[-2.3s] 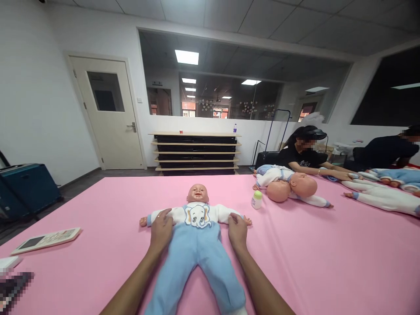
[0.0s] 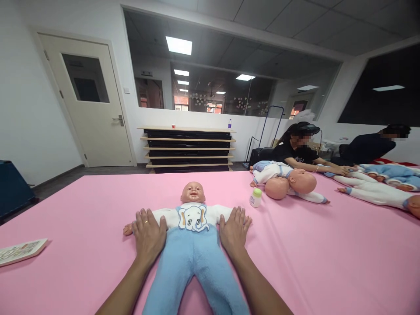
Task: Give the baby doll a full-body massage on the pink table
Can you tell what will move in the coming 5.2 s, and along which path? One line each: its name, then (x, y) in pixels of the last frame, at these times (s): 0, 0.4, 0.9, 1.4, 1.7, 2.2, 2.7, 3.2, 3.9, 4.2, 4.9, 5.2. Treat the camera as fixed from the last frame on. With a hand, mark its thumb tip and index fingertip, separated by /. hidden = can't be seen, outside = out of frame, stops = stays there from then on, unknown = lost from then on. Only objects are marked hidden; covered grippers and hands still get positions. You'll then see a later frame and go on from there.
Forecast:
left hand: (162, 218)/(150, 208) (175, 225)/(179, 212) (172, 222)/(170, 212) (171, 222)/(170, 212) (175, 227)/(179, 211) (175, 224)/(175, 212) (192, 229)/(197, 213) (188, 224)/(192, 214) (181, 221)/(179, 210) (175, 217)/(171, 206) (189, 226)/(186, 209) (186, 226)/(186, 213)
right hand: (224, 216)/(235, 207) (210, 222)/(210, 211) (217, 219)/(221, 210) (237, 222)/(239, 210) (212, 224)/(208, 211) (213, 221)/(215, 212) (201, 237)/(198, 219) (203, 234)/(200, 220) (203, 235)/(201, 217) (204, 232)/(205, 214) (202, 235)/(206, 212) (207, 230)/(205, 212)

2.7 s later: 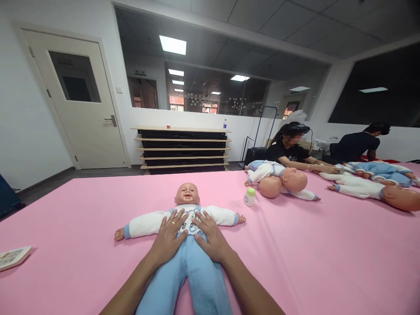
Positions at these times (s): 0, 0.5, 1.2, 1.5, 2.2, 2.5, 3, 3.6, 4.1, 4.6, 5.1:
left hand: (186, 229)/(190, 214) (182, 225)/(186, 215) (174, 222)/(173, 211) (169, 219)/(164, 207) (183, 227)/(179, 210) (179, 227)/(179, 213) (184, 234)/(179, 212) (174, 226)/(179, 213) (180, 229)/(180, 214) stops
right hand: (195, 238)/(192, 219) (196, 235)/(193, 220) (197, 236)/(195, 218) (197, 232)/(198, 214) (196, 235)/(199, 212) (201, 230)/(199, 212) (193, 234)/(200, 211) (202, 223)/(200, 211) (198, 228)/(200, 211) stops

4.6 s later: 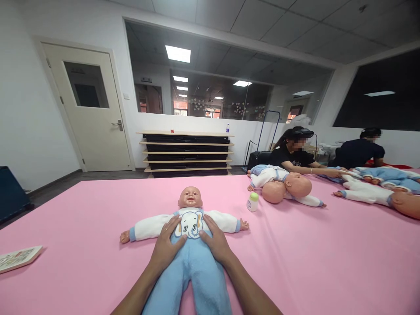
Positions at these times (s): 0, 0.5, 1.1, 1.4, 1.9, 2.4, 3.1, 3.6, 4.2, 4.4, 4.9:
right hand: (201, 232)/(203, 216) (202, 232)/(204, 216) (202, 231)/(205, 215) (201, 234)/(204, 216) (202, 234)/(195, 223) (202, 234)/(197, 220) unknown

